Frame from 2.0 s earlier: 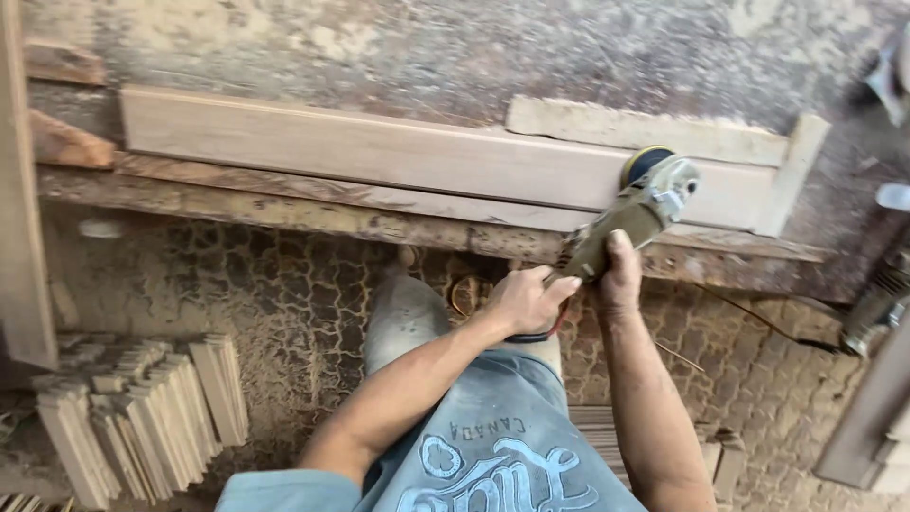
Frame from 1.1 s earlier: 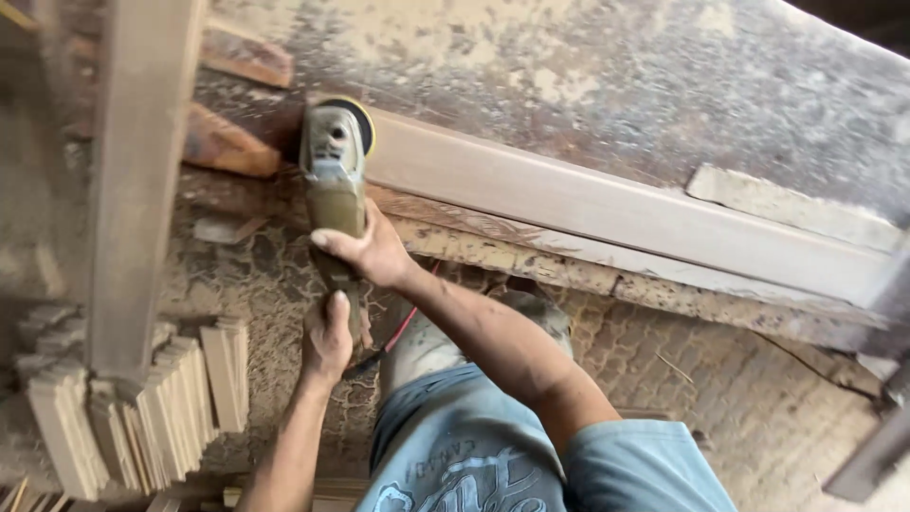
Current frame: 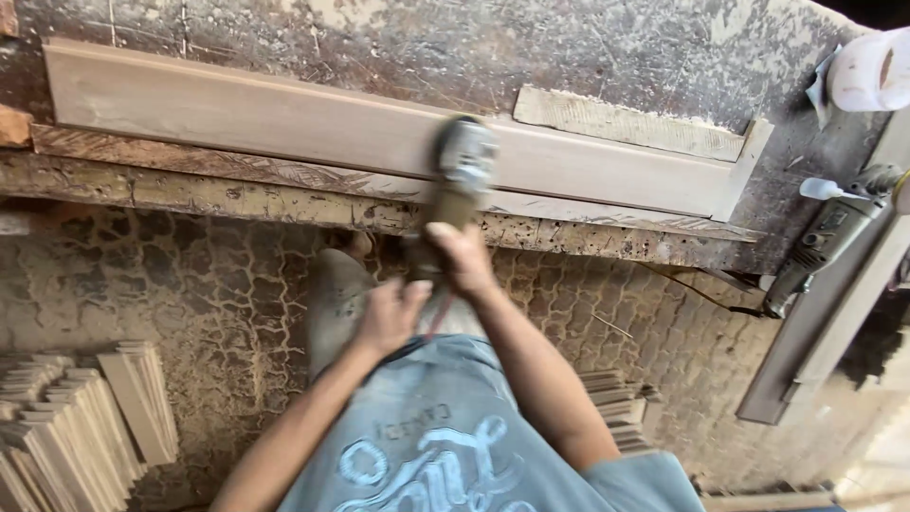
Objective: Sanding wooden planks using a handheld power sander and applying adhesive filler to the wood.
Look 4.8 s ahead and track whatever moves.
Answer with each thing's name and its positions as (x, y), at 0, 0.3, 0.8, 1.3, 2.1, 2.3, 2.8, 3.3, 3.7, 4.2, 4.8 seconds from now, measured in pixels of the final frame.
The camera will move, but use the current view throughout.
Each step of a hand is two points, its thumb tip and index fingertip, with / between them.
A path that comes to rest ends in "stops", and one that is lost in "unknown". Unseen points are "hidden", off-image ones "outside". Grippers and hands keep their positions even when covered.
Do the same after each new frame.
olive green power sander with yellow-rimmed disc: (455, 196) (625, 235) (275, 189) (216, 188) (436, 225) (528, 240) (133, 197) (409, 230) (671, 247) (280, 215) (429, 206)
left hand: (428, 284)/(420, 304) (574, 282)/(545, 294) (271, 283)/(279, 310) (203, 293)/(218, 316) (397, 309)/(390, 322) (475, 299)/(454, 308) (174, 299)/(205, 317) (378, 321)/(380, 343) (631, 300)/(595, 305) (291, 306)/(303, 323) (409, 298)/(418, 318)
right hand: (415, 224)/(416, 220) (613, 237)/(597, 228) (252, 228)/(261, 204) (186, 236)/(205, 221) (403, 250)/(405, 244) (519, 251)/(510, 243) (98, 252)/(121, 219) (398, 272)/(399, 245) (648, 253)/(639, 249) (252, 260)/(258, 228) (425, 251)/(417, 227)

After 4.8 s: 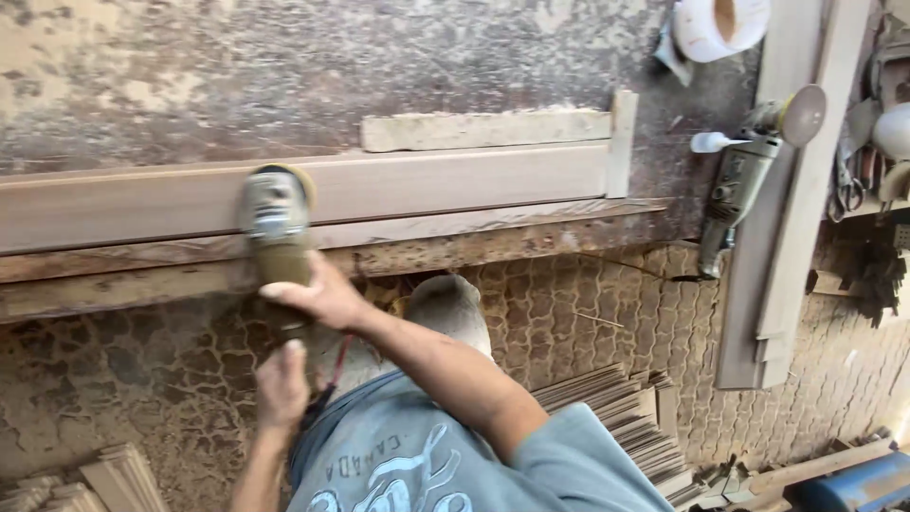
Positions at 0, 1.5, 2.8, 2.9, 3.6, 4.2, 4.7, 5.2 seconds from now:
olive green power sander with yellow-rimmed disc: (280, 249) (903, 437) (700, 145) (692, 155) (679, 154) stops
long pale wooden plank: (270, 196) (270, 196) (270, 196) (270, 196) (321, 197) (354, 198) (366, 309) outside
left hand: (294, 345)/(316, 363) (567, 365)/(550, 358) (432, 340)/(414, 351) (429, 329)/(408, 335) (370, 194)/(335, 178) (400, 182)/(361, 189) (396, 335)/(368, 308) outside
right hand: (271, 296)/(275, 272) (831, 477)/(831, 379) (669, 171)/(719, 158) (656, 177)/(708, 163) (643, 196)/(696, 172) (518, 252)/(507, 241) (446, 225)/(441, 237) (104, 282)/(112, 250)

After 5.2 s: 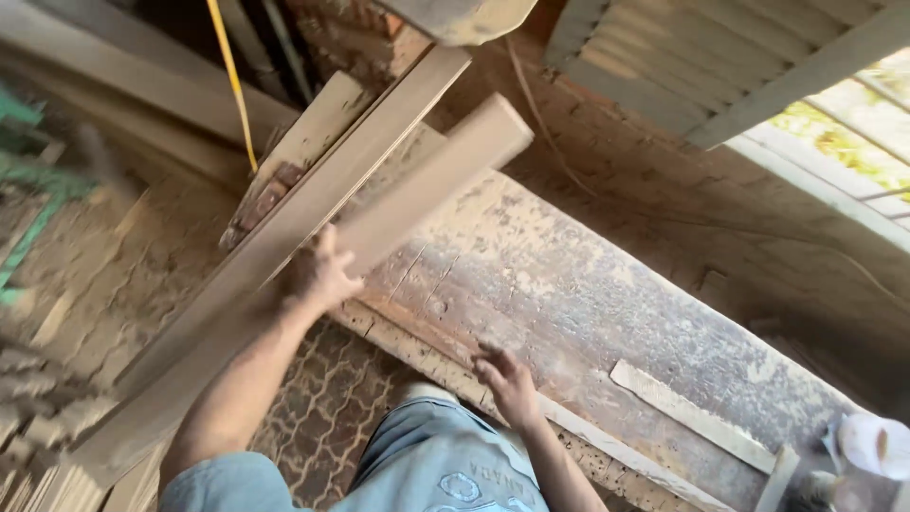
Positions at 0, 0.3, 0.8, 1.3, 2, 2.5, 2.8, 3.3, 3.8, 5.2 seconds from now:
long pale wooden plank: (313, 277) (298, 206) hidden hidden hidden hidden hidden (333, 271) stops
long pale wooden plank: outside outside outside outside outside outside outside outside (534, 363) (530, 351)
left hand: (362, 277)/(350, 257) (359, 206)/(339, 185) unknown
right hand: (483, 365)/(482, 345) (556, 435)/(564, 430) outside outside outside outside outside outside (664, 460)/(669, 431) outside/(738, 509)

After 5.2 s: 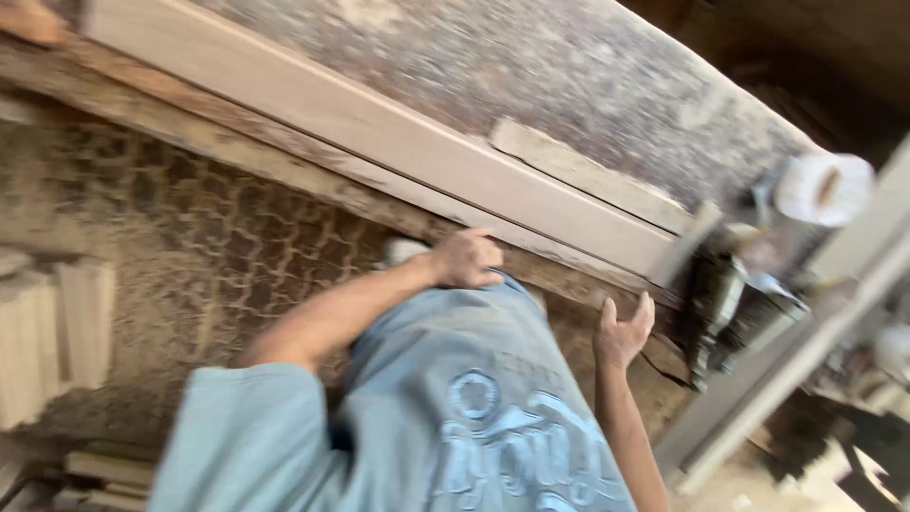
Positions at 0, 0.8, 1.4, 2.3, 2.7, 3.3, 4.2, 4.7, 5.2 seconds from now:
olive green power sander with yellow-rimmed disc: (715, 292) (704, 288) (570, 309) (508, 239) (611, 274) (408, 191) (450, 218) (592, 292) (366, 210)
left hand: (502, 281)/(493, 266) (551, 346)/(539, 328) (565, 392)/(565, 367) (479, 305)/(473, 320) (554, 326)/(536, 326) (379, 264)/(367, 280) (415, 281)/(396, 313) (547, 324)/(512, 323) (338, 280)/(332, 300)
right hand: (607, 302)/(645, 290) (668, 297)/(686, 286) (542, 322)/(536, 294) (487, 260)/(492, 240) (572, 293)/(566, 282) (372, 209)/(384, 190) (417, 233)/(431, 219) (574, 289)/(570, 280) (332, 229)/(351, 207)

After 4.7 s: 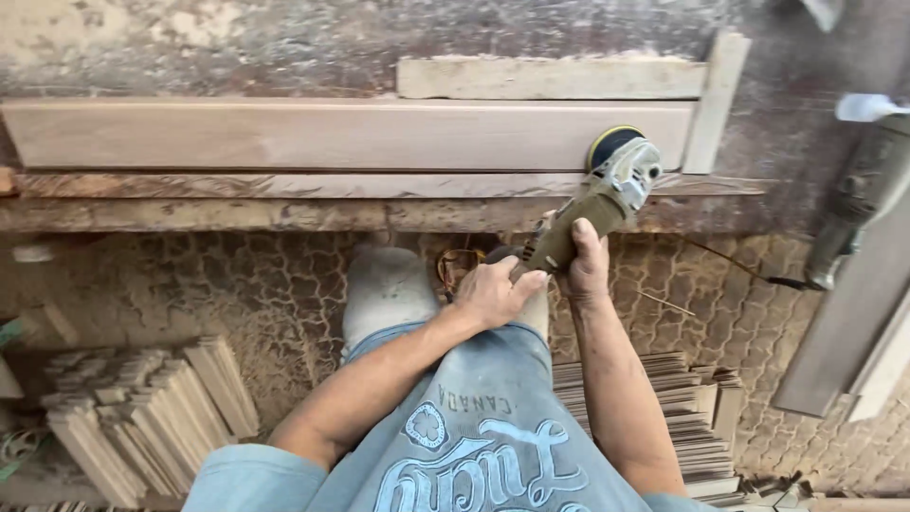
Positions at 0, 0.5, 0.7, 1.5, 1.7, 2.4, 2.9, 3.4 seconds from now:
olive green power sander with yellow-rimmed disc: (590, 213) (310, 225) (325, 220) (381, 211) (229, 214) (111, 222) (193, 241) (116, 216)
left hand: (540, 273)/(512, 284) (309, 304)/(321, 324) (326, 304)/(330, 335) (352, 291)/(349, 307) (237, 297)/(248, 318) (136, 302)/(165, 320) (188, 324)/(207, 331) (135, 298)/(165, 307)
right hand: (572, 218)/(569, 208) (281, 258)/(299, 228) (303, 255)/(320, 226) (369, 230)/(375, 215) (199, 251)/(210, 232) (53, 265)/(74, 249) (138, 269)/(156, 259) (64, 254)/(88, 232)

